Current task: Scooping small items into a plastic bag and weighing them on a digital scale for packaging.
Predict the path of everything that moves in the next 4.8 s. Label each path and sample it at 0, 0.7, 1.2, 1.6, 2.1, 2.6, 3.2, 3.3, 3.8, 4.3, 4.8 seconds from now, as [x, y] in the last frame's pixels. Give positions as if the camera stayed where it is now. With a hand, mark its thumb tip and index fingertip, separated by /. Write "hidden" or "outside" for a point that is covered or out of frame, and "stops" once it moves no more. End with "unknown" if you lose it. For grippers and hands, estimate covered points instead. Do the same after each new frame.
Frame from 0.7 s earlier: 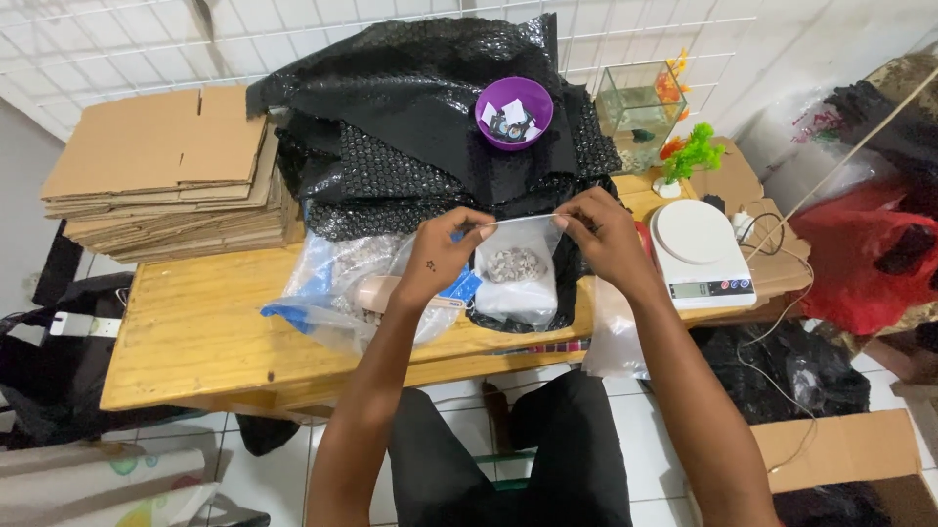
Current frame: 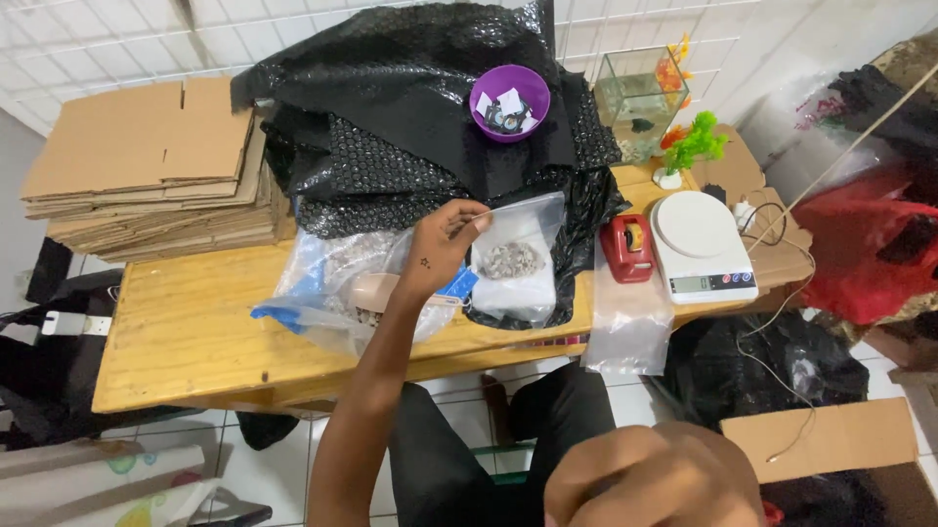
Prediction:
left hand: [486, 218]/[491, 208] [485, 220]/[488, 209] [484, 217]/[491, 205] [486, 217]/[485, 204] [482, 210]/[485, 206] [471, 212]/[481, 201] [478, 241]/[477, 215] [480, 241]/[483, 218] [481, 238]/[485, 216] [481, 239]/[485, 233] [481, 229]/[489, 219]
right hand: [616, 435]/[572, 423] [568, 333]/[550, 319] [546, 224]/[561, 180] [551, 206]/[551, 208] [549, 203]/[550, 204] [554, 203]/[557, 191] [550, 227]/[548, 209] [554, 224]/[550, 213] [547, 224]/[539, 214] [549, 222]/[541, 218] [553, 217]/[548, 210]

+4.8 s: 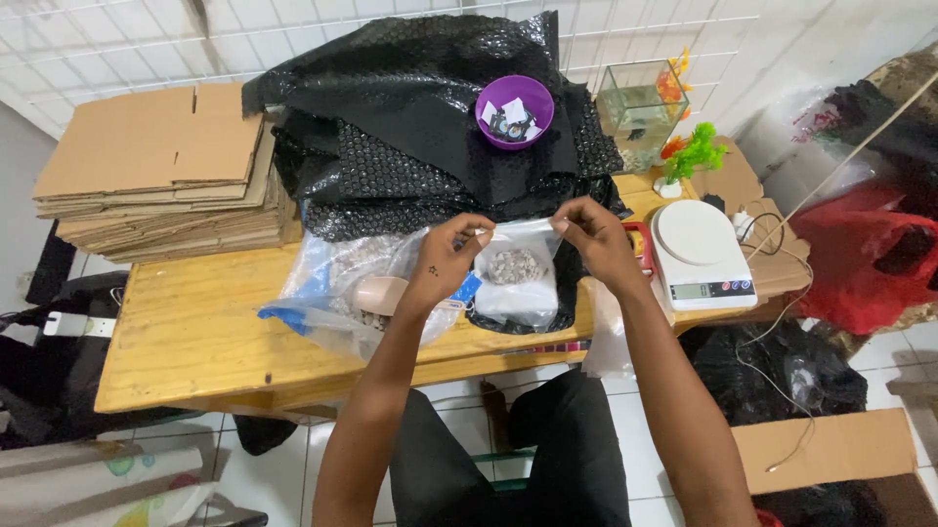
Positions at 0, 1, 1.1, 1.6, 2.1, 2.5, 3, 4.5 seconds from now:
right hand: [558, 223]/[552, 216] [551, 238]/[546, 229] [551, 236]/[547, 229] [547, 227]/[541, 220] [542, 242]/[541, 236] [538, 221]/[534, 224] [539, 225]/[534, 228] [545, 228]/[553, 229]

